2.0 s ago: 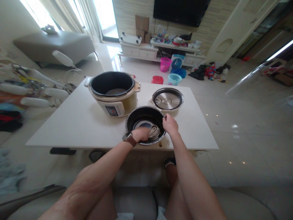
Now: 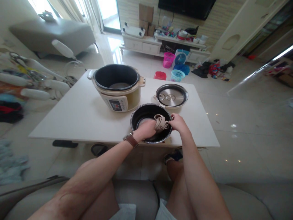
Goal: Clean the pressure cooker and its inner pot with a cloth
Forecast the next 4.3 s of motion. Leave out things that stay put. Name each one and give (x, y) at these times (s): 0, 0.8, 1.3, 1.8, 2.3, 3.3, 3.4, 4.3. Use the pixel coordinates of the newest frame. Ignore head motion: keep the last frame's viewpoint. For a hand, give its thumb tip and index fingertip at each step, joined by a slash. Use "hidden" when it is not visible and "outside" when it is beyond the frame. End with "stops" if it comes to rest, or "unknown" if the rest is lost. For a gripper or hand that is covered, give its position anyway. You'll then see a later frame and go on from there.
folded beige cloth: (160, 123) (156, 125) (156, 126) (155, 113) (159, 129) (158, 130) (155, 131) (158, 131)
left hand: (153, 130)/(157, 129) (151, 125)/(150, 126) (150, 126)/(149, 127) (150, 121)/(151, 120) (154, 133)/(160, 130) (151, 132)/(152, 131) (148, 129)/(148, 130) (149, 131)/(150, 131)
right hand: (169, 123)/(168, 119) (170, 121)/(167, 119) (168, 125)/(167, 120) (168, 112)/(165, 107) (168, 111)/(164, 105) (167, 111)/(162, 105) (168, 111)/(163, 105) (165, 111)/(168, 108)

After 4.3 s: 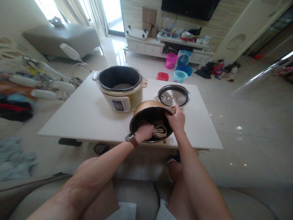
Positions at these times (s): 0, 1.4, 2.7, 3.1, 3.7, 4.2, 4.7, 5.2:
folded beige cloth: (159, 131) (154, 130) (159, 132) (159, 131) (161, 124) (156, 127) (156, 123) (160, 124)
left hand: (151, 132)/(152, 132) (146, 130)/(146, 129) (150, 131)/(152, 131) (150, 131)/(153, 132) (153, 128)/(156, 126) (146, 126)/(148, 126) (148, 125)/(150, 124) (152, 129)/(154, 129)
right hand: (166, 112)/(169, 109) (168, 112)/(164, 105) (167, 111)/(169, 108) (171, 110)/(172, 107) (170, 110)/(165, 103) stops

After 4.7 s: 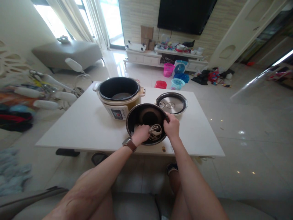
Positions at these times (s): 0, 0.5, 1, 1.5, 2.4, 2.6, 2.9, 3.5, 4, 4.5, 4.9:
black and gold inner pot: (147, 124) (148, 124) (146, 128) (147, 129) (150, 126) (149, 126) (149, 127) (149, 127) (149, 127) (151, 130) (148, 128)
folded beige cloth: (155, 131) (158, 132) (150, 118) (156, 136) (158, 132) (160, 133) (153, 137) (158, 135) (159, 140) (158, 143) (156, 132)
left hand: (147, 133)/(148, 132) (151, 137)/(153, 136) (141, 122)/(144, 122) (150, 138)/(151, 137) (151, 133)/(155, 133) (153, 137)/(156, 137) (145, 135)/(146, 135) (150, 136)/(152, 136) (152, 140)/(155, 141) (150, 141)/(153, 141) (148, 132)/(151, 132)

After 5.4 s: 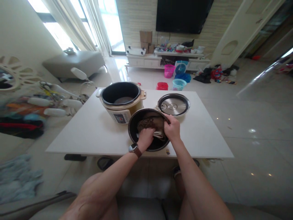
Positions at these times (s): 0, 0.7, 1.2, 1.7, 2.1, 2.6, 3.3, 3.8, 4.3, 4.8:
folded beige cloth: (155, 131) (158, 135) (159, 142) (158, 137) (156, 134) (155, 129) (160, 140) stops
left hand: (150, 134)/(156, 132) (157, 139)/(159, 140) (151, 142)/(153, 142) (150, 138)/(152, 139) (149, 134)/(151, 135) (149, 128)/(152, 127) (151, 140)/(154, 139) (153, 141)/(156, 142) (151, 141)/(154, 142) (150, 141)/(153, 140)
right hand: (165, 121)/(160, 113) (165, 120)/(159, 114) (165, 119)/(160, 114) (165, 120)/(168, 115) (166, 121)/(161, 116) (164, 121)/(159, 115) (165, 120)/(161, 115) (168, 121)/(162, 114) (166, 121)/(160, 114) (166, 122)/(163, 114)

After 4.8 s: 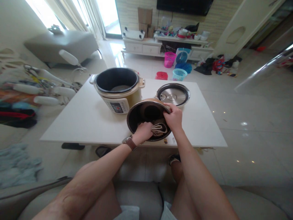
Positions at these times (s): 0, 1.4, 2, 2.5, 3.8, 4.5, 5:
folded beige cloth: (157, 129) (152, 129) (161, 129) (155, 116) (155, 122) (151, 126) (160, 129)
left hand: (149, 131)/(152, 131) (145, 125)/(146, 126) (154, 131)/(158, 131) (148, 115)/(152, 111) (148, 126)/(150, 125) (144, 124)/(146, 125) (153, 131)/(155, 131)

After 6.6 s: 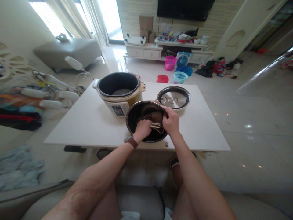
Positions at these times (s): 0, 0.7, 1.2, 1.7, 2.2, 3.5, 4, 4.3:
black and gold inner pot: (147, 121) (149, 124) (148, 123) (152, 121) (153, 120) (149, 122) (148, 122) (153, 124)
folded beige cloth: (155, 126) (156, 132) (157, 134) (158, 134) (156, 130) (157, 133) (156, 130) (159, 132)
left hand: (149, 127)/(154, 126) (149, 132)/(152, 130) (149, 133)/(152, 136) (152, 133)/(156, 134) (147, 129)/(149, 129) (151, 133)/(153, 132) stops
right hand: (165, 115)/(159, 107) (166, 115)/(162, 107) (167, 114)/(161, 106) (168, 114)/(161, 106) (169, 113)/(168, 105) (167, 115)/(164, 105) stops

